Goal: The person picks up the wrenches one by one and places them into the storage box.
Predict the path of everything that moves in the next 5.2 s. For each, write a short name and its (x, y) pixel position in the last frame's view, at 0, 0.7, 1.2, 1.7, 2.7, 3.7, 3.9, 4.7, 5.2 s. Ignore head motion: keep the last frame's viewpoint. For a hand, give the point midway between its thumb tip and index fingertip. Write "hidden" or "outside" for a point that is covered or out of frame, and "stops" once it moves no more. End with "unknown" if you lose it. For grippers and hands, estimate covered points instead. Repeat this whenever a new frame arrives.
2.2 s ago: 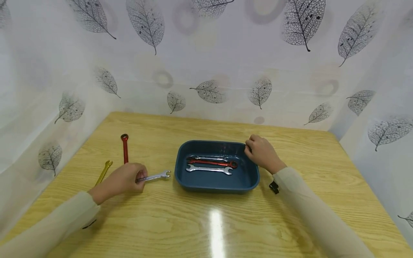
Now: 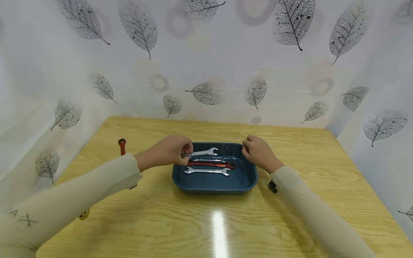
silver open-end wrench: (194, 153) (214, 159) (218, 164) (220, 170) (218, 175) (216, 177) stops
left hand: (187, 157) (206, 161) (213, 167) (215, 171) (214, 177) (212, 180) (211, 180) (213, 178) (216, 177)

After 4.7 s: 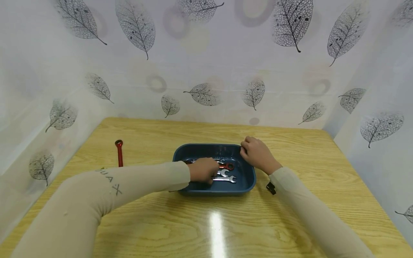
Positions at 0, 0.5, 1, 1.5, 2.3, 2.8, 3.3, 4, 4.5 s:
left hand: (211, 180) (215, 178) (217, 170) (209, 156) (173, 145) (153, 141) (133, 140) (119, 151) (120, 157)

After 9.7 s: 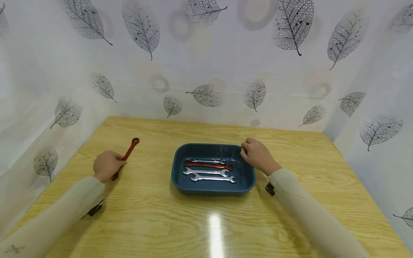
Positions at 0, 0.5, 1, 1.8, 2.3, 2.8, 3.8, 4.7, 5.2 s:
red combination wrench: (125, 158) (125, 158) (126, 158) (124, 157) (123, 156) (124, 157) (127, 157) (128, 152) (133, 151)
left hand: (125, 163) (125, 161) (125, 161) (125, 159) (124, 158) (125, 160) (127, 160) (127, 156) (131, 154)

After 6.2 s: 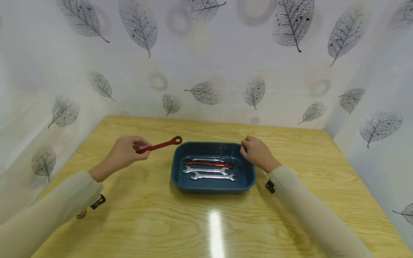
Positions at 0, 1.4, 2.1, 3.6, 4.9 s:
red combination wrench: (155, 147) (205, 164) (216, 170) (220, 170) (219, 175)
left hand: (149, 152) (197, 168) (210, 173) (216, 173) (216, 176)

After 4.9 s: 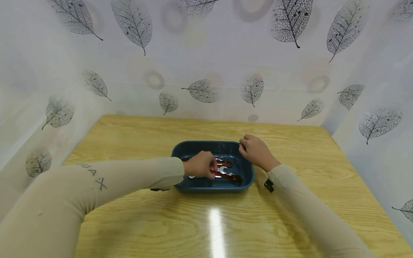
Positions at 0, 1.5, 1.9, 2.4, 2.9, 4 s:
red combination wrench: (217, 174) (216, 179) (217, 180) (217, 182) stops
left hand: (214, 176) (213, 181) (214, 183) (214, 184) (214, 185) (218, 180)

